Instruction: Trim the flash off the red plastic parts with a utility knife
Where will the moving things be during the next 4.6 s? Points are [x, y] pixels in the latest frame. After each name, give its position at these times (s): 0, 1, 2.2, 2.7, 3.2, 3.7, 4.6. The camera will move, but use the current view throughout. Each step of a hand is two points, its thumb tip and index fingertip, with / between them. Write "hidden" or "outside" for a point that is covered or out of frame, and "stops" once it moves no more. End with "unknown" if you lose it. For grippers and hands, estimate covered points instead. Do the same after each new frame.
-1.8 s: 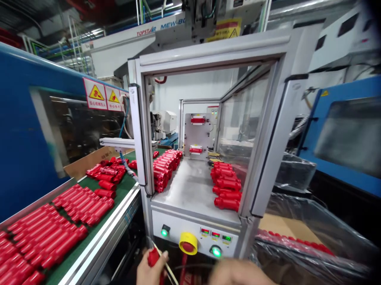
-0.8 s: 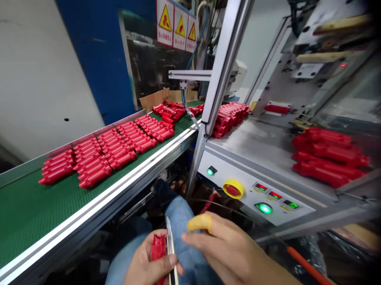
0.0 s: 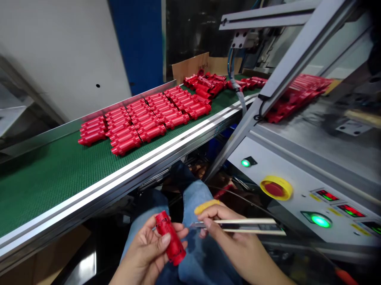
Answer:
cream utility knife: [239, 226] [232, 252] [211, 258] [204, 261] [228, 256] [232, 255] [215, 257]
left hand: [174, 232]/[170, 219] [171, 231]/[165, 216] [175, 237]/[165, 218] [178, 238]/[165, 220] [175, 238]/[167, 215] [176, 242]/[169, 216] [172, 238]/[166, 214]
right hand: [204, 219]/[199, 224] [200, 234]/[194, 226] [190, 244]/[182, 234] [190, 246]/[181, 238] [193, 243]/[188, 235] [190, 237]/[185, 232] [191, 243]/[186, 234]

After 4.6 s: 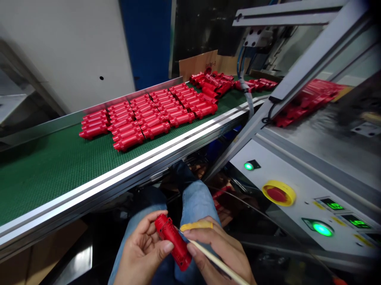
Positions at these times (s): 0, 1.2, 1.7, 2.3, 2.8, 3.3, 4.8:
red plastic cylindrical part: [173, 241] [173, 243] [172, 243] [165, 249] [164, 259] [163, 260] [178, 243]
cream utility knife: [217, 262] [211, 267] [206, 267] [240, 230] [223, 223] [217, 221] [207, 211]
left hand: [173, 239]/[166, 213] [175, 240]/[166, 213] [173, 240]/[165, 214] [170, 223]/[177, 220] [174, 233]/[180, 231] [174, 235]/[179, 232] [176, 232]/[173, 219]
right hand: [192, 245]/[187, 236] [192, 260]/[185, 245] [193, 255]/[188, 244] [197, 236]/[191, 234] [189, 246]/[185, 245] [186, 248]/[183, 248] [184, 229]/[183, 232]

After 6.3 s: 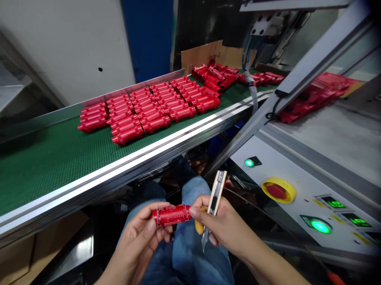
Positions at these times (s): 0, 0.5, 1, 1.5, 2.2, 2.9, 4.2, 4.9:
red plastic cylindrical part: [172, 215] [173, 223] [172, 226] [172, 228] [171, 229] [171, 229] [181, 241] [178, 239]
cream utility knife: [214, 206] [222, 254] [218, 257] [212, 257] [212, 258] [211, 257] [247, 235] [256, 238]
left hand: [161, 213]/[168, 205] [172, 223]/[167, 213] [173, 227]/[170, 217] [174, 231]/[170, 220] [173, 230]/[169, 222] [174, 231]/[170, 222] [162, 224]/[169, 223] [160, 220]/[168, 221]
right hand: [184, 209]/[191, 220] [192, 238]/[185, 228] [186, 240]/[181, 232] [185, 240]/[180, 234] [187, 243]/[182, 235] [188, 243]/[181, 235] [225, 231]/[217, 226] [244, 237]/[231, 232]

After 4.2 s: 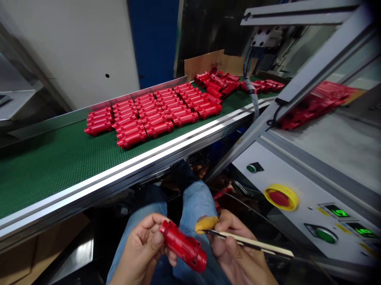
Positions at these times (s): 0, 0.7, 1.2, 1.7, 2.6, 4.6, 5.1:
red plastic cylindrical part: [183, 246] [181, 244] [168, 231] [164, 230] [161, 226] [159, 78] hidden
cream utility knife: [250, 243] [259, 246] [218, 235] [219, 263] [212, 263] hidden hidden
red plastic cylindrical part: [212, 99] [212, 99] [212, 99] [212, 99] [212, 99] [212, 99] [222, 94]
left hand: [165, 228]/[171, 228] [163, 224]/[170, 225] [172, 243]/[169, 217] [178, 237]/[168, 221] [171, 231]/[162, 216] [169, 78]/[170, 82] [223, 96]/[222, 91]
right hand: [228, 238]/[220, 233] [247, 244]/[234, 239] [189, 227]/[190, 243] [201, 260]/[189, 237] [198, 257]/[187, 240] unknown

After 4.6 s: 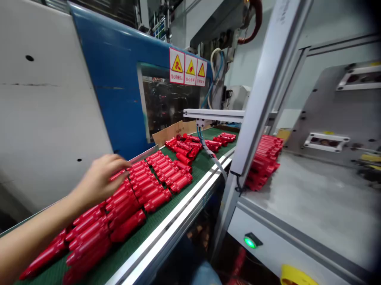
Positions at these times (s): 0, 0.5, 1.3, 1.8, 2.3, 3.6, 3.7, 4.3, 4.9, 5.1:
red plastic cylindrical part: [182, 166] [186, 162] outside outside outside hidden hidden outside outside outside
left hand: [129, 173]/[132, 172] [187, 165]/[185, 161] outside outside outside outside outside outside outside outside

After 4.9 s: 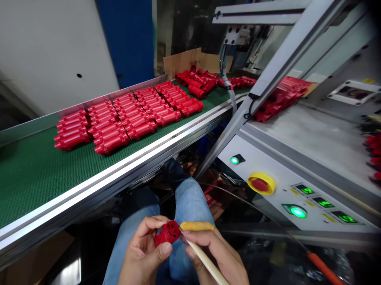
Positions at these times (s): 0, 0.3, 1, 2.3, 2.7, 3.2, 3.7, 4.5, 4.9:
cream utility knife: [206, 261] [209, 262] [215, 262] hidden [223, 258] [224, 262] [219, 264] [230, 257] [236, 253]
red plastic cylindrical part: [168, 234] [167, 233] [169, 238] [167, 234] [162, 253] [163, 257] [163, 256] [162, 253] [165, 247]
left hand: [170, 242]/[163, 227] [168, 239]/[162, 225] [164, 236]/[169, 222] [162, 223]/[170, 218] [158, 220]/[171, 239] [160, 219]/[174, 247] [160, 223]/[173, 247] [161, 220]/[172, 239] [165, 222]/[174, 238]

